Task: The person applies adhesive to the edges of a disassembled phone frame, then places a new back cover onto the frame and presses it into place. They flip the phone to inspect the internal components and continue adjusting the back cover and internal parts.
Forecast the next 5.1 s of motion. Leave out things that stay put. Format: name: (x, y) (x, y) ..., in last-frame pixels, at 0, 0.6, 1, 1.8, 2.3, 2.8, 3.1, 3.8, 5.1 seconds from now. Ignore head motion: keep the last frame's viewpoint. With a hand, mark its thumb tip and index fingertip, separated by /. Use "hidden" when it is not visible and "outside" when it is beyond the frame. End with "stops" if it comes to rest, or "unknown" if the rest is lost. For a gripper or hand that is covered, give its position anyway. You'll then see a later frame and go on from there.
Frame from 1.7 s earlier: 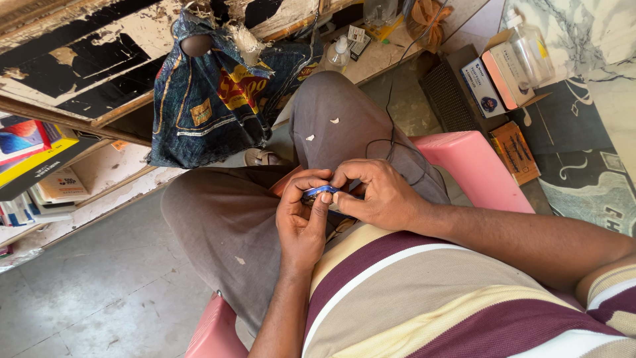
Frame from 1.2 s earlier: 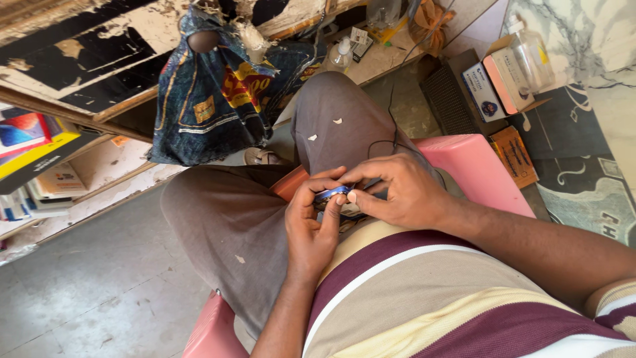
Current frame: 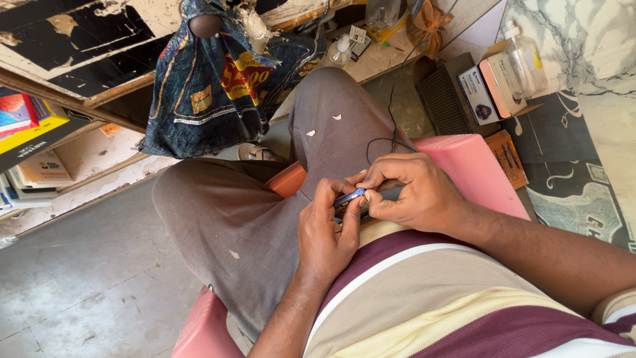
blue disassembled phone: (351, 203) (342, 198) (344, 198) (343, 194) (345, 195) (345, 196) (344, 196) (342, 184) (348, 192)
left hand: (362, 196)/(349, 193) (353, 189)/(341, 187) (354, 190)/(343, 189) (341, 182)/(330, 180) (352, 189)/(339, 185) (341, 184)/(329, 179) (340, 183)/(328, 178) (322, 185)/(323, 171) (332, 188)/(331, 178)
right hand: (366, 197)/(369, 189) (359, 190)/(355, 182) (357, 193)/(360, 185) (356, 186)/(345, 175) (358, 193)/(358, 189) (356, 192)/(342, 175) (353, 189)/(343, 178) (356, 167)/(346, 158) (357, 187)/(341, 164)

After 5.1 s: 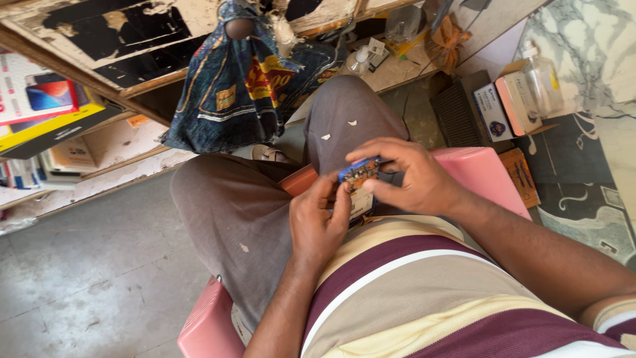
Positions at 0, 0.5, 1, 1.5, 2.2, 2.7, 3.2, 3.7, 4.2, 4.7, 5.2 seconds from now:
blue disassembled phone: (360, 189) (375, 179) (374, 180) (365, 184) (358, 183) (350, 181) (340, 181) (354, 165) (344, 162) (327, 147) (338, 173)
left hand: (344, 185)/(345, 175) (367, 189)/(360, 193) (364, 190)/(360, 192) (357, 184)/(358, 165) (349, 177)/(348, 165) (337, 171)/(338, 160) (328, 168)/(327, 157) (324, 167)/(333, 162) (299, 166)/(306, 162) (286, 168)/(289, 148) (317, 175)/(314, 154)
right hand: (369, 185)/(356, 162) (369, 184)/(363, 175) (368, 186)/(363, 176) (361, 165)/(351, 156) (354, 159)/(344, 149) (341, 155)/(333, 142) (332, 153)/(324, 141) (355, 131)/(347, 121) (379, 132)/(369, 119) (373, 144)/(367, 130) (348, 173)/(338, 135)

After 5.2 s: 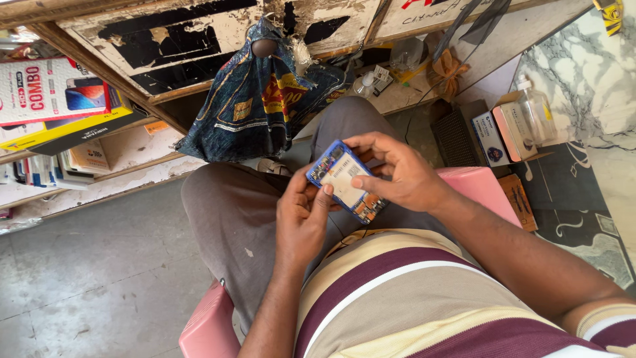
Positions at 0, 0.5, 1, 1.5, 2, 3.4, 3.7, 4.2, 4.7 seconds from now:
blue disassembled phone: (348, 183) (357, 192) (358, 191) (358, 191) (361, 191) (348, 177) (348, 177) (341, 167) (343, 160)
left hand: (328, 184)/(326, 165) (340, 191)/(341, 175) (345, 193)/(342, 175) (348, 196)/(346, 175) (345, 192)/(344, 175) (312, 178)/(319, 172) (314, 178)/(321, 172) (303, 177)/(307, 171) (309, 182)/(308, 170)
right hand: (357, 184)/(349, 148) (344, 183)/(340, 154) (350, 182)/(348, 161) (352, 182)/(351, 166) (349, 179)/(343, 162) (351, 216)/(343, 193) (354, 210)/(353, 199) (362, 198)/(367, 169) (384, 152)/(378, 114)

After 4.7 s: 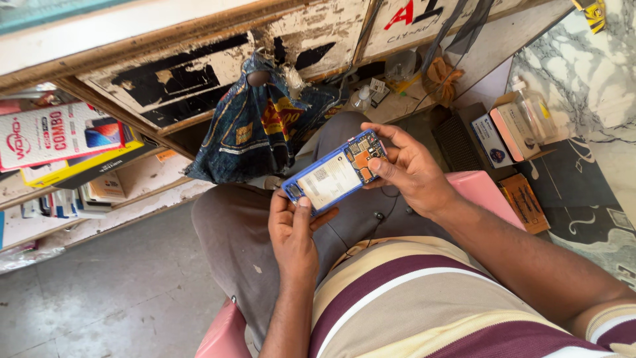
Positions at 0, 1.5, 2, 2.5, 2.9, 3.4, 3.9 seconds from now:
blue disassembled phone: (335, 174) (310, 215) (301, 210) (292, 213) (286, 217) (277, 218) (274, 217)
black phone battery: hidden outside outside outside (360, 100) (348, 161) (338, 175)
left hand: (304, 198)/(303, 186) (262, 201)/(320, 177) (249, 198)/(307, 169) (239, 205)/(297, 171) (233, 211)/(287, 173) (226, 213)/(278, 174) (224, 214)/(271, 174)

